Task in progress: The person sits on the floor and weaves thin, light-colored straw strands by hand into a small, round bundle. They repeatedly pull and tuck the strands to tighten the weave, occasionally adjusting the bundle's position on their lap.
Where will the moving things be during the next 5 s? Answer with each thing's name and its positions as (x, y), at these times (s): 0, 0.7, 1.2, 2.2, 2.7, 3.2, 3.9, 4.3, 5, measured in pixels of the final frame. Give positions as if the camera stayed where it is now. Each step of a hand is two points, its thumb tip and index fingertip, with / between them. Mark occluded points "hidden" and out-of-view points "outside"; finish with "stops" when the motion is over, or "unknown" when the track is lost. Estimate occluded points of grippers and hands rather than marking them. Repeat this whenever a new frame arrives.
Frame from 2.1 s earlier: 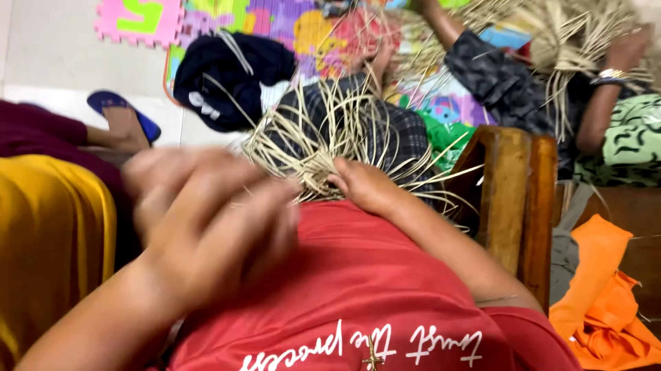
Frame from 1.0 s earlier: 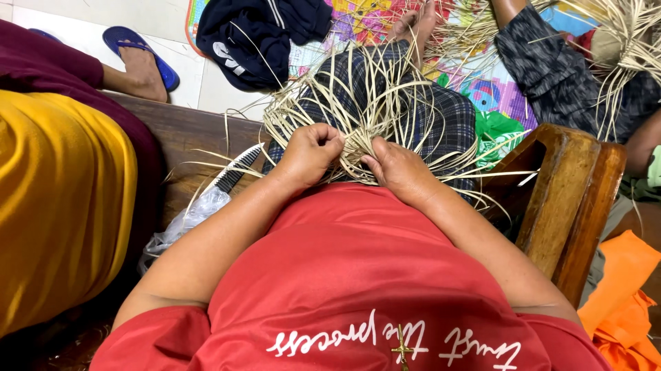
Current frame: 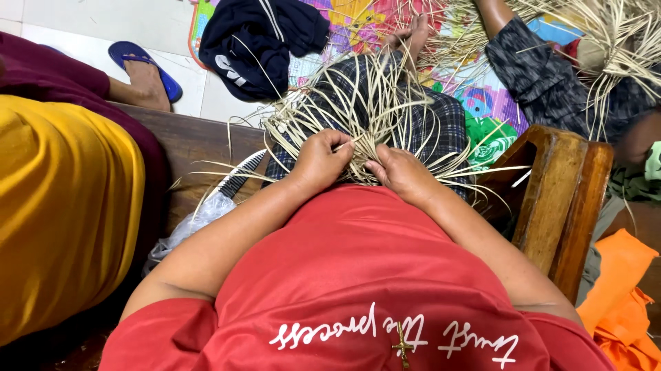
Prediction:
right hand: (366, 166)/(381, 165) (367, 166)/(383, 165) (383, 144)/(382, 138) (369, 101)/(365, 107) unknown

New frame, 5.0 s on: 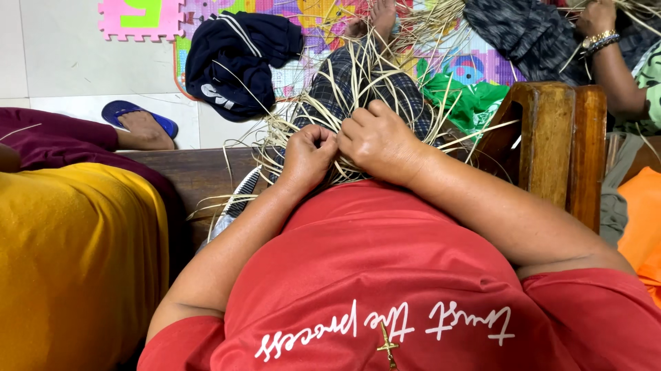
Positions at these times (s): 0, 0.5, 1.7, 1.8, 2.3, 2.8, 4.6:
woven straw bundle with loose strands: (343, 153) (350, 160) (350, 143) (352, 146) (346, 143) (347, 152) (357, 141)
right hand: (341, 138)/(348, 140) (328, 126)/(339, 126) outside (376, 43)/(388, 48) (358, 100)/(354, 96) (323, 119)/(326, 129) (624, 205)/(610, 206)

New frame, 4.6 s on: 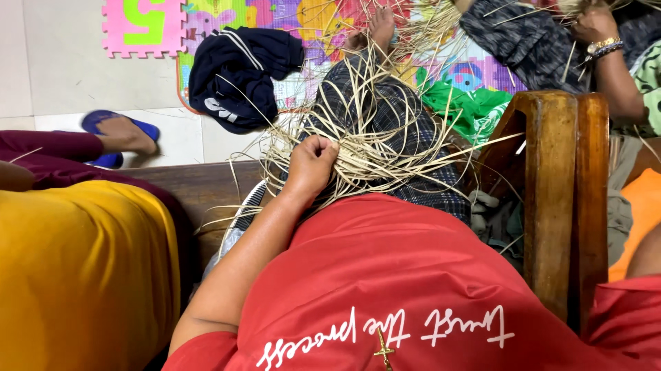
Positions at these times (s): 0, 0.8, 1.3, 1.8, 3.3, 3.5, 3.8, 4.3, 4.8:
woven straw bundle with loose strands: (354, 158) (355, 161) (347, 166) (353, 173) (356, 164) (352, 167) (349, 171) (355, 175) (353, 175)
left hand: (334, 148)/(335, 151) (339, 144)/(332, 160) (339, 151)/(339, 157) (341, 152)/(341, 157) (334, 155)/(331, 161) (332, 159)/(329, 166) (336, 153)/(325, 167) (334, 159)/(321, 169) (334, 159)/(329, 168)
right hand: (619, 213)/(606, 215) (555, 233)/(531, 213) (346, 160)/(353, 156) (352, 151)/(361, 158) unknown

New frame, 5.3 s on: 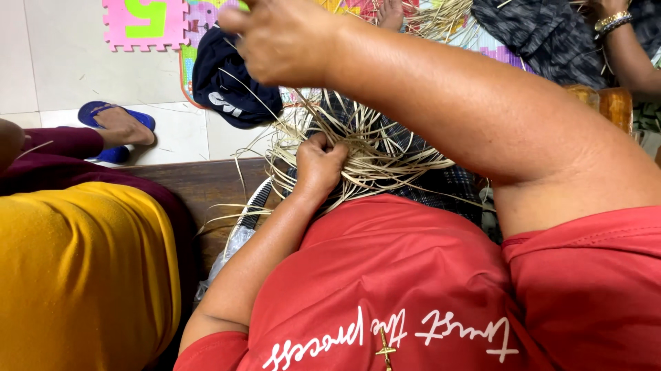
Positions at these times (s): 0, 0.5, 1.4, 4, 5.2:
left hand: (340, 147)/(326, 156) (340, 139)/(338, 150) (350, 137)/(342, 152) (343, 146)/(345, 151) (348, 135)/(350, 140)
right hand: (263, 54)/(276, 61) (445, 36)/(494, 71) (535, 179)/(523, 167) (379, 41)/(389, 53) (385, 121)/(384, 129)

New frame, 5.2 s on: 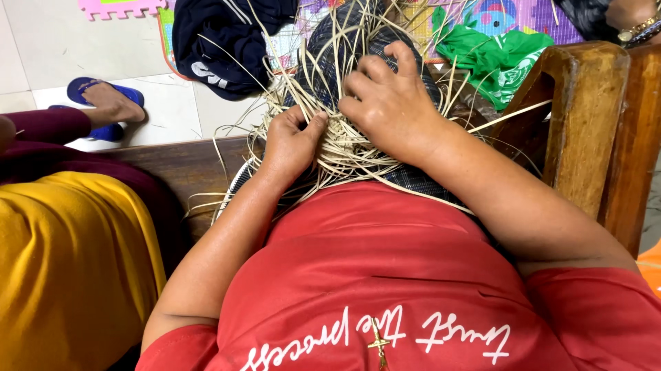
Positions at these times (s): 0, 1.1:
left hand: (323, 113)/(327, 119) (345, 118)/(335, 126)
right hand: (359, 97)/(357, 107) (355, 157)/(353, 158)

